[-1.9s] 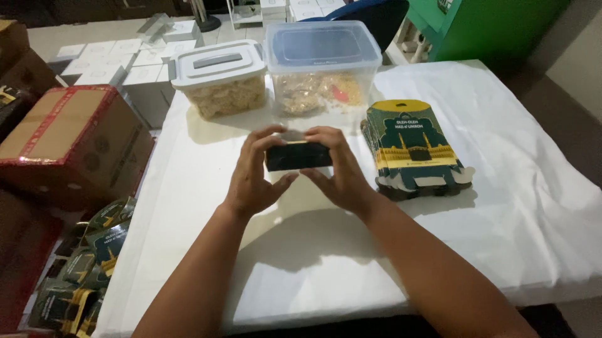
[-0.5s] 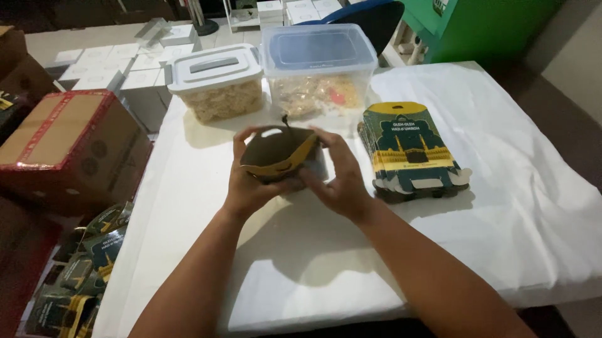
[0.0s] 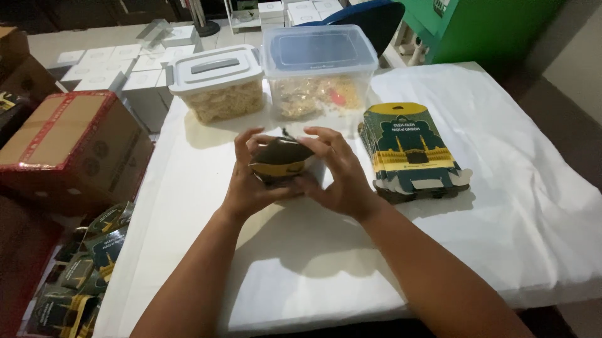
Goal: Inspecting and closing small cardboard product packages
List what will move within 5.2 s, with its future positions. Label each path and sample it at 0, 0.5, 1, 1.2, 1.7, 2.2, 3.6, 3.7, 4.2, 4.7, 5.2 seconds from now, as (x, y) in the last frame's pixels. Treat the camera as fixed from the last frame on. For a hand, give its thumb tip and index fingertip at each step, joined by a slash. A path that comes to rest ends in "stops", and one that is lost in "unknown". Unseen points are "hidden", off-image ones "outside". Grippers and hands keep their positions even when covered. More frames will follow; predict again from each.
green and yellow cardboard gift box: (284, 162) (292, 164) (295, 167) (296, 168) (294, 163) (293, 163) (296, 169) (297, 168) (293, 165) (274, 151) (60, 203)
left hand: (303, 189)/(261, 132) (304, 182)/(281, 150) (278, 157)/(274, 137) (278, 160)/(279, 148) (275, 157)/(272, 151) (279, 161)/(269, 155) (290, 160)/(288, 159) (290, 162)/(287, 160) (250, 144)/(258, 146) (273, 184)/(252, 147) (52, 225)/(22, 217)
right hand: (295, 179)/(297, 138) (300, 180)/(308, 154) (310, 162)/(309, 140) (309, 161)/(310, 140) (309, 162)/(313, 142) (308, 163)/(314, 144) (303, 161)/(296, 146) (304, 160)/(301, 145) (325, 145)/(317, 135) (283, 200)/(299, 179) (296, 200)/(296, 166)

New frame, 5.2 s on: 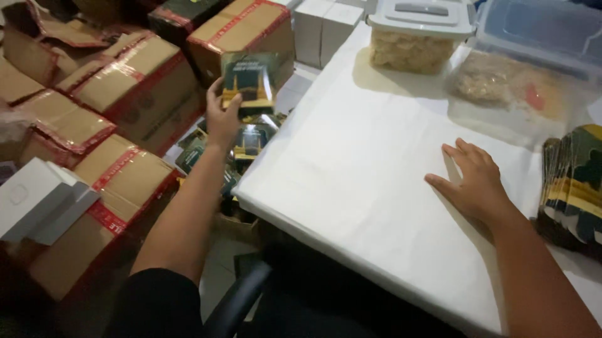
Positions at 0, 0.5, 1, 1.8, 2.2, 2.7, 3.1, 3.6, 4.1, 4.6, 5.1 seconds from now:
green and yellow cardboard gift box: (583, 180) (583, 180) (583, 180) outside (444, 134) (479, 121) (475, 126) (474, 122) (470, 126) (462, 135) (459, 130)
left hand: (239, 96)/(223, 81) (305, 73)/(304, 61) (457, 157)/(463, 136) (455, 154)/(461, 132) (427, 119)/(438, 128) (467, 147)/(459, 110) (470, 142)/(454, 117) (470, 177)/(471, 97) (478, 166)/(453, 75) (468, 139)/(473, 114) (473, 126)/(486, 95)
right hand: (429, 178)/(445, 147) (433, 181)/(448, 148) (503, 149)/(517, 133) outside (497, 130)/(500, 130) (530, 131)/(536, 105) (547, 140)/(567, 106) (525, 144)/(538, 94) (499, 132)/(523, 102) (481, 142)/(497, 121) (495, 147)/(528, 118)

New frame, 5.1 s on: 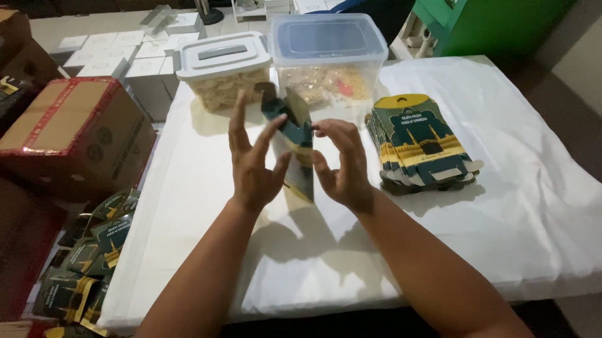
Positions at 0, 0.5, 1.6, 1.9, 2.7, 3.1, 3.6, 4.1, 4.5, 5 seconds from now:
green and yellow cardboard gift box: (293, 146) (300, 140) (292, 145) (308, 131) (297, 134) (295, 132) (295, 130) (296, 130) (297, 131) (311, 140)
left hand: (291, 145)/(285, 117) (301, 156)/(295, 137) (272, 143)/(246, 105) (294, 152)/(277, 128) (307, 164)/(294, 143) (305, 165)/(293, 150) (294, 151)/(272, 132) (283, 147)/(272, 127) (287, 151)/(279, 132) (301, 156)/(298, 141)
right hand: (314, 155)/(318, 126) (301, 155)/(306, 134) (307, 150)/(315, 133) (323, 131)/(318, 124) (307, 154)/(308, 151) (303, 153)/(303, 151) (297, 189)/(285, 145) (333, 126)/(330, 120) (322, 135)/(316, 129) (300, 153)/(308, 145)

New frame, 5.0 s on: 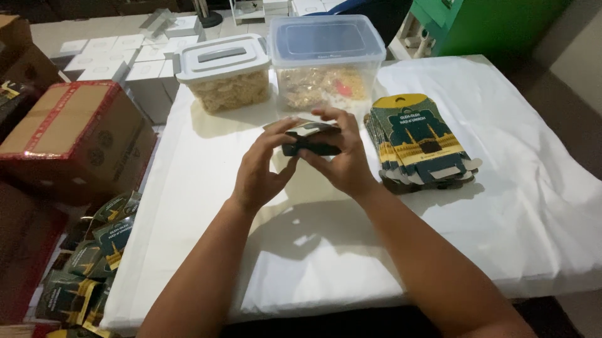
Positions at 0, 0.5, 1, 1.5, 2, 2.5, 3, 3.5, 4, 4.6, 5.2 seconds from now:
green and yellow cardboard gift box: (310, 140) (309, 142) (306, 139) (294, 141) (282, 140) (289, 145) (291, 143) (284, 138) (296, 124) (293, 126) (289, 129)
left hand: (300, 156)/(297, 141) (300, 158)/(286, 153) (298, 153)/(295, 143) (289, 144)/(288, 138) (283, 142)/(278, 131) (293, 150)/(288, 131) (296, 156)/(297, 145) (291, 145)/(288, 141) (279, 139)/(273, 122) (274, 140)/(258, 131) (269, 135)/(254, 128)
right hand: (299, 153)/(307, 145) (308, 141)/(311, 140) (322, 135)/(308, 126) (328, 139)/(302, 131) (317, 144)/(301, 133) (302, 154)/(310, 143) (308, 145)/(312, 138) (300, 153)/(298, 129) (317, 132)/(318, 115) (316, 136)/(319, 116) (304, 148)/(318, 119)

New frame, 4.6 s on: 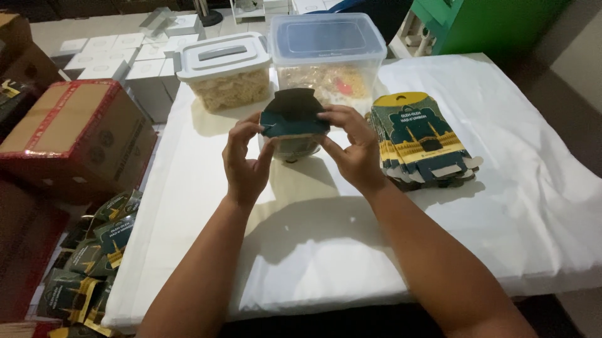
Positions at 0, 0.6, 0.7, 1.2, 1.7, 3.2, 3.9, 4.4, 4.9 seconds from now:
green and yellow cardboard gift box: (294, 124) (290, 127) (291, 130) (299, 141) (305, 148) (307, 145) (298, 133) (296, 145) (297, 149)
left hand: (275, 138)/(260, 129) (270, 134)/(255, 126) (269, 134)/(256, 122) (316, 181)/(291, 127) (314, 184)/(295, 145) (315, 179)/(293, 147) (278, 160)/(258, 102) (263, 151)/(278, 132) (307, 178)/(281, 138)
right hand: (317, 134)/(320, 114) (305, 146)/(319, 117) (301, 156)/(328, 104) (320, 151)/(306, 133) (303, 155)/(310, 120) (321, 137)/(317, 117) (305, 148)/(318, 107) (302, 160)/(314, 114) (291, 167)/(306, 135)

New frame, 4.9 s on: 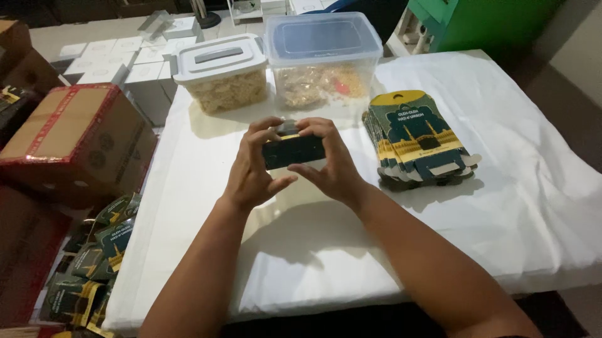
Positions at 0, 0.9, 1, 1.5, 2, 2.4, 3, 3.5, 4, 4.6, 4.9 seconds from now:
green and yellow cardboard gift box: (293, 149) (303, 115) (307, 112) (296, 143) (277, 137) (295, 144) (290, 146) (293, 145) (293, 147) stops
left hand: (304, 178)/(277, 139) (265, 130)/(255, 123) (274, 131)/(254, 120) (302, 160)/(266, 111) (298, 154)/(239, 99) (308, 169)/(273, 112) (309, 171)/(268, 108) (271, 140)/(264, 120) (277, 141)/(272, 134) (276, 141)/(271, 145) (283, 142)/(285, 139)
right hand: (287, 168)/(302, 135) (308, 136)/(347, 96) (308, 133)/(352, 90) (296, 142)/(308, 110) (309, 134)/(315, 116) (326, 132)/(322, 128) (318, 147)/(315, 140) (305, 147)/(310, 132) (303, 149)/(313, 125) (304, 149)/(316, 137) (299, 147)/(295, 131)

